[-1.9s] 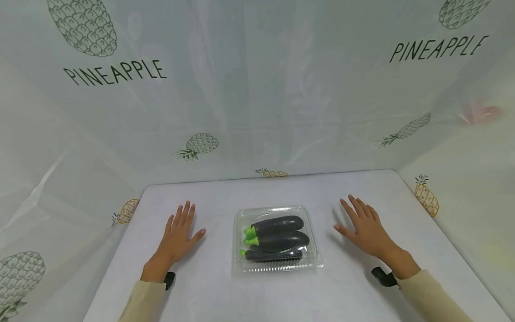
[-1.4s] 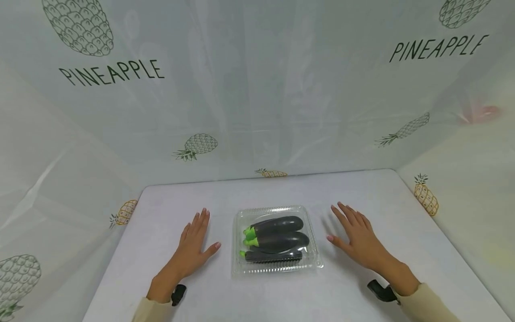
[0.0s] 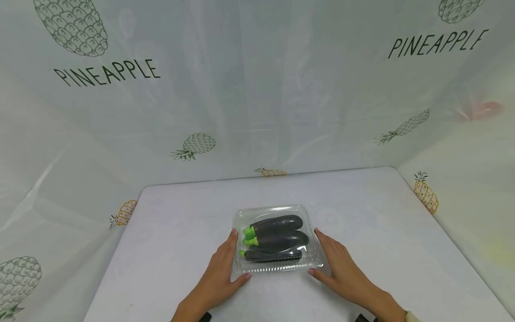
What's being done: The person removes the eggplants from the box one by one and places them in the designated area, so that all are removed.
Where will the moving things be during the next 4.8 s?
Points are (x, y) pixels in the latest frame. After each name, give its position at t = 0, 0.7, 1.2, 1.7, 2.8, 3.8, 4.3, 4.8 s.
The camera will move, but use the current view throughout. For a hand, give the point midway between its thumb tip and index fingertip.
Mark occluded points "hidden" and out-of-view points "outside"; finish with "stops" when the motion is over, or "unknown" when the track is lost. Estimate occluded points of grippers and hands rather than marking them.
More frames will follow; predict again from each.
clear plastic clamshell box: (275, 239) (275, 236) (275, 236) (275, 235) (274, 230) stops
dark purple eggplant: (279, 240) (279, 237) (279, 237) (279, 236) (278, 231) stops
dark purple eggplant: (272, 255) (272, 252) (273, 252) (272, 251) (272, 243) stops
left hand: (244, 256) (245, 253) (246, 253) (247, 253) (243, 247) (240, 250) stops
right hand: (315, 253) (312, 250) (312, 249) (312, 248) (312, 243) stops

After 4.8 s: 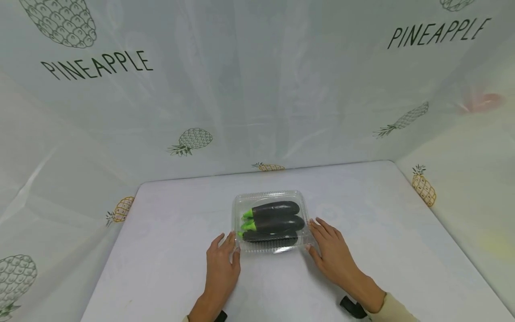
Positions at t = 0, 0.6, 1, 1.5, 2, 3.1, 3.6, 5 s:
clear plastic clamshell box: (272, 223) (272, 223) (273, 224) (272, 223) (272, 223) (272, 229) (273, 232) (276, 249)
dark purple eggplant: (273, 210) (273, 210) (273, 212) (272, 211) (272, 211) (271, 218) (271, 222) (276, 239)
dark purple eggplant: (275, 224) (276, 224) (276, 226) (276, 226) (276, 226) (276, 232) (277, 236) (282, 256)
dark purple eggplant: (270, 235) (270, 236) (270, 237) (270, 237) (270, 239) (270, 247) (271, 252) (274, 274)
left hand: (236, 246) (237, 246) (239, 247) (236, 245) (233, 239) (233, 247) (233, 247) (234, 263)
right hand: (310, 238) (312, 240) (320, 243) (318, 236) (317, 221) (311, 191) (310, 187) (303, 205)

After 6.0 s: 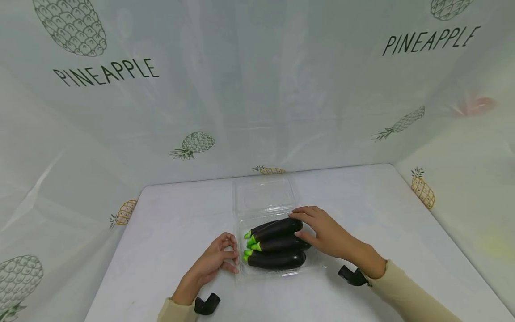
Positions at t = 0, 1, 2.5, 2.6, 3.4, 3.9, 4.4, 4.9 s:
dark purple eggplant: (277, 229) (276, 229) (320, 192) (322, 191) (327, 187) (326, 190) stops
right hand: (294, 227) (288, 227) (336, 193) (338, 192) (342, 187) (341, 189) (339, 188) (328, 199)

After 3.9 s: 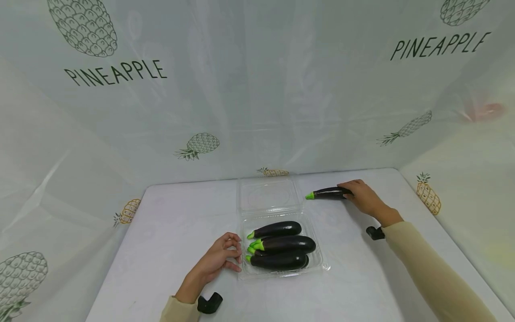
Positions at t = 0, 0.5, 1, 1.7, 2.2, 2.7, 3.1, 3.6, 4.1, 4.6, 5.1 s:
dark purple eggplant: (286, 244) (286, 244) (286, 244) (286, 244) (285, 244) (285, 243) (287, 238) (306, 219) (329, 209) (344, 206) (354, 207)
right hand: (345, 192) (344, 191) (332, 203) (305, 238) (302, 247) (303, 247) (307, 239) (325, 221) (349, 212) (367, 211) (375, 211)

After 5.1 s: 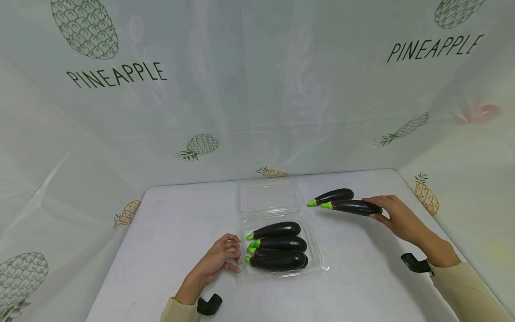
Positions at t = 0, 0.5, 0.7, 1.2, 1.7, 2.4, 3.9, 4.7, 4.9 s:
dark purple eggplant: (352, 207) (345, 212) (342, 211) (340, 210) (337, 206) stops
right hand: (373, 211) (364, 215) (360, 214) (358, 212) (356, 206) (355, 204) (293, 256) (291, 265) (292, 262)

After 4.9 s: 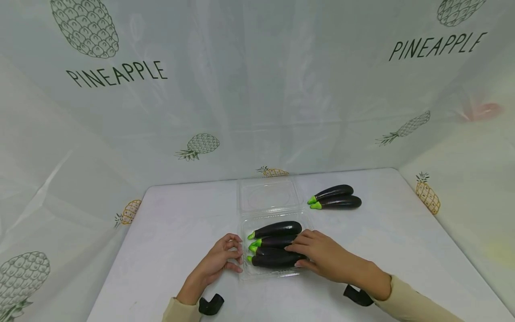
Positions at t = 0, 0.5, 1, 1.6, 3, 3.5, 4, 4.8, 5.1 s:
dark purple eggplant: (278, 259) (284, 245) (306, 230) (331, 217) (346, 220) (343, 219) (341, 215) stops
right hand: (293, 261) (305, 246) (327, 232) (352, 220) (365, 223) (363, 221) (361, 218) (334, 228) (320, 240)

